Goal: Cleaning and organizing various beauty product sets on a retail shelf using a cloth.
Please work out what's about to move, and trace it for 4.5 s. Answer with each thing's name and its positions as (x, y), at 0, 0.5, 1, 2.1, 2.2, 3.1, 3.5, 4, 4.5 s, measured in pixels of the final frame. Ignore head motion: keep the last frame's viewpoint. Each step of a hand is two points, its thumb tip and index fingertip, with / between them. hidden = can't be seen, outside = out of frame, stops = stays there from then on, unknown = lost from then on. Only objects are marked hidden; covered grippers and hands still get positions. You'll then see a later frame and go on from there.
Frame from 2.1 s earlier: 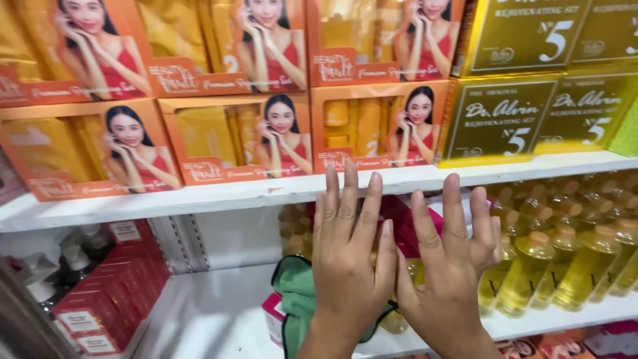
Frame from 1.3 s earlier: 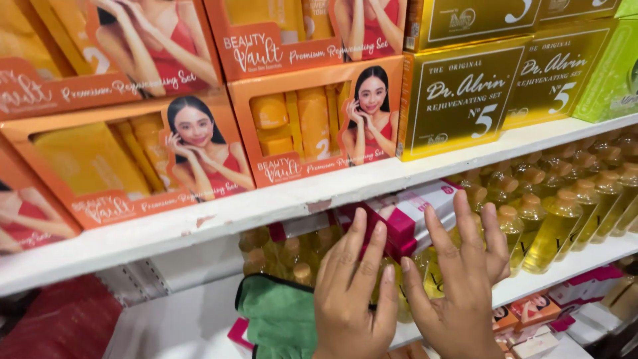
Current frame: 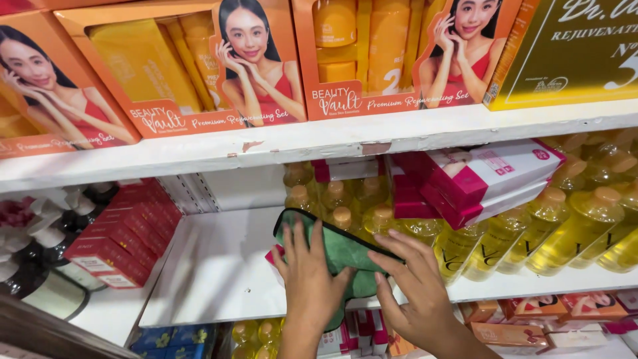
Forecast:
green and gray cloth: (339, 257) (346, 266) (351, 273) (309, 248) (309, 249) (191, 252) (237, 250) (246, 231) (244, 234)
left hand: (350, 271)/(316, 216) (336, 264)/(321, 250) (324, 263)/(297, 259) (298, 264)/(294, 224) (294, 264)/(290, 225) (170, 254)/(168, 229) (214, 240)/(217, 233) (194, 249)/(187, 238) (194, 250)/(186, 235)
right hand: (379, 276)/(373, 253) (398, 285)/(393, 258) (399, 321)/(406, 253) (331, 281)/(334, 245) (328, 278)/(334, 238) (216, 260)/(214, 216) (216, 298)/(217, 255) (223, 240)/(236, 212) (233, 258)/(243, 232)

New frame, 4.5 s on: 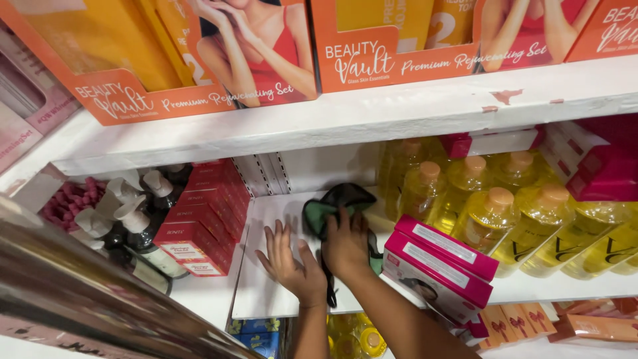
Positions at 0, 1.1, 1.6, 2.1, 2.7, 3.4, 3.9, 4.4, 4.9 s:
green and gray cloth: (339, 219) (315, 237) (318, 231) (322, 251) (337, 272) (337, 272) (337, 272) (337, 272) (328, 266)
pair of pink and white boxes: (439, 269) (439, 269) (439, 269) (439, 269) (427, 255) (453, 260) (458, 264) (475, 297) (475, 297)
left hand: (300, 240)/(287, 224) (313, 249)/(296, 225) (316, 250)/(300, 227) (331, 242)/(327, 233) (393, 248)/(399, 235) (416, 244)/(409, 228) (412, 241)/(397, 214) (319, 240)/(320, 225) (291, 253)/(290, 238)
right hand: (325, 245)/(331, 216) (306, 268)/(296, 240) (308, 254)/(301, 225) (356, 286)/(343, 261) (429, 286)/(431, 239) (445, 285)/(450, 246) (444, 286)/(444, 250) (374, 292)/(369, 251) (306, 299)/(292, 257)

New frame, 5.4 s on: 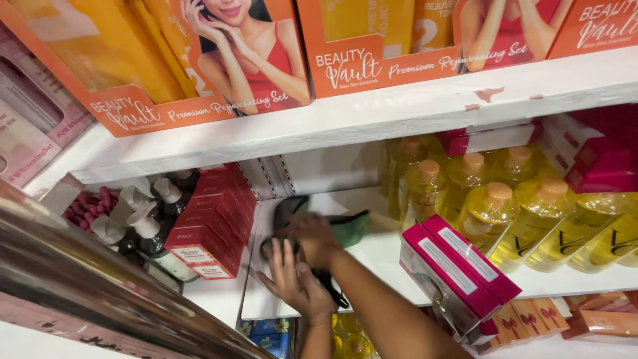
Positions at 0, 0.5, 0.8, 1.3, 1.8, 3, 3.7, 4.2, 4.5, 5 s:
green and gray cloth: (314, 231) (340, 233) (332, 250) (339, 233) (426, 240) (461, 227) (452, 240) stops
left hand: (300, 262)/(287, 241) (294, 259)/(288, 236) (299, 257)/(294, 236) (318, 251)/(307, 234) (365, 238)/(364, 223) (451, 247)/(431, 207) (495, 252)/(470, 204) (636, 272)/(620, 203) outside outside
right hand: (292, 258)/(281, 231) (318, 239)/(326, 211) (309, 279)/(299, 253) (343, 241)/(336, 213) (462, 276)/(451, 226) (492, 277)/(481, 234) (528, 277)/(555, 232) (611, 269)/outside outside outside

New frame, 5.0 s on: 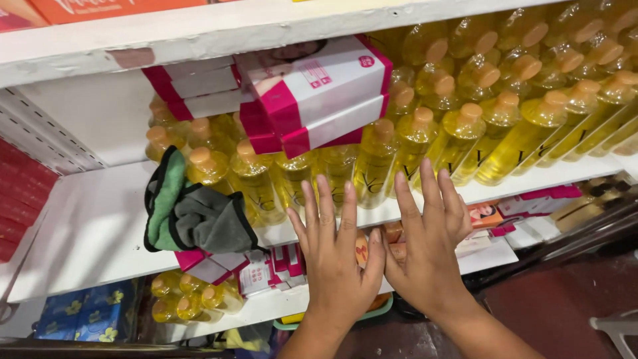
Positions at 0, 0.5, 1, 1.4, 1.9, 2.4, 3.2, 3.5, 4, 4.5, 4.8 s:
orange Beauty Vault box: (416, 231) (416, 231) (416, 231) (416, 231) (416, 231) (448, 226) (482, 241) (474, 265) (396, 299) (272, 288) (250, 258)
left hand: (377, 233)/(350, 184) (345, 241)/(348, 203) (435, 260)/(423, 228) (509, 260)/(504, 230) (467, 246)/(450, 234) (438, 231)/(428, 238) (471, 272)/(459, 264) (418, 257)/(405, 247) (320, 281)/(332, 275) (182, 302)/(196, 277) (139, 271)/(174, 243)
right hand: (379, 234)/(401, 176) (381, 241)/(408, 190) (459, 253)/(491, 216) (545, 258)/(567, 229) (494, 263)/(498, 226) (483, 260)/(483, 224) (504, 244)/(500, 233) (507, 253)/(494, 238) (440, 263)/(429, 232) (335, 270)/(324, 236) (311, 246)/(300, 211)

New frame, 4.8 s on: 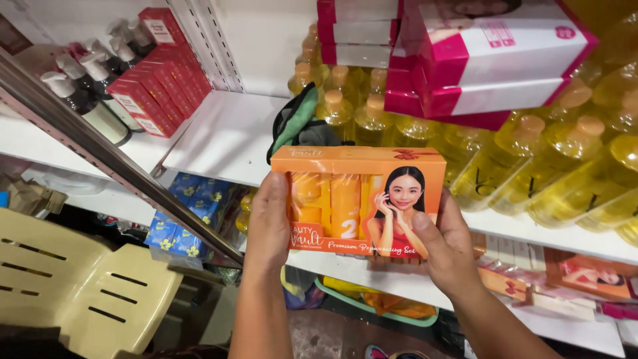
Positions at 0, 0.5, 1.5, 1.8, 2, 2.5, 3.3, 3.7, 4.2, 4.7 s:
green and gray cloth: (299, 122) (301, 129) (305, 144) (340, 152) (337, 165) (370, 199) (472, 212) (538, 215) (630, 238) (569, 275)
orange Beauty Vault box: (357, 203) (282, 137) (237, 82) (252, 94) (298, 127) (357, 166) (454, 202) (481, 201) (531, 203) (592, 189)
left hand: (276, 177)/(301, 167) (188, 113)/(225, 103) (138, 64)/(184, 59) (154, 70)/(195, 64) (205, 91)/(239, 87) (283, 145)/(298, 144) (425, 194)/(418, 176) (448, 193)/(436, 168) (464, 208)/(454, 167) (506, 216)/(491, 167)
right hand: (421, 213)/(417, 179) (354, 173)/(359, 149) (278, 152)/(292, 122) (304, 168)/(328, 143) (306, 176)/(331, 157) (316, 218)/(326, 182) (451, 222)/(485, 180) (542, 217)/(574, 179) outside (618, 244)/(599, 213)

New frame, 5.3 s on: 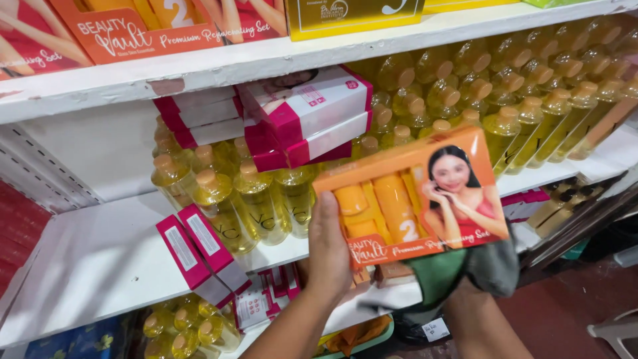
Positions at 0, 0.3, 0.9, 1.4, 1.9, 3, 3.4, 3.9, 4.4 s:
green and gray cloth: (459, 271) (374, 292) (336, 298) (291, 242) (141, 264) (159, 267) stops
orange Beauty Vault box: (411, 199) (381, 219) (316, 236) (183, 231) (4, 236) (31, 216) (51, 205) (89, 210) (75, 208)
left hand: (323, 198)/(348, 187) (293, 202)/(322, 193) (224, 215)/(253, 203) (71, 231)/(128, 210) outside (37, 252)/(9, 252) (95, 246)/(61, 242) (90, 241)/(60, 233) (94, 236)/(57, 231)
right hand: (415, 239)/(434, 199) (392, 241)/(402, 207) (356, 272)/(358, 229) (288, 238)/(287, 177) (147, 269)/(112, 229) (19, 202)/(62, 176) (70, 208)/(95, 185) (127, 238)/(136, 209) (127, 247)/(130, 207)

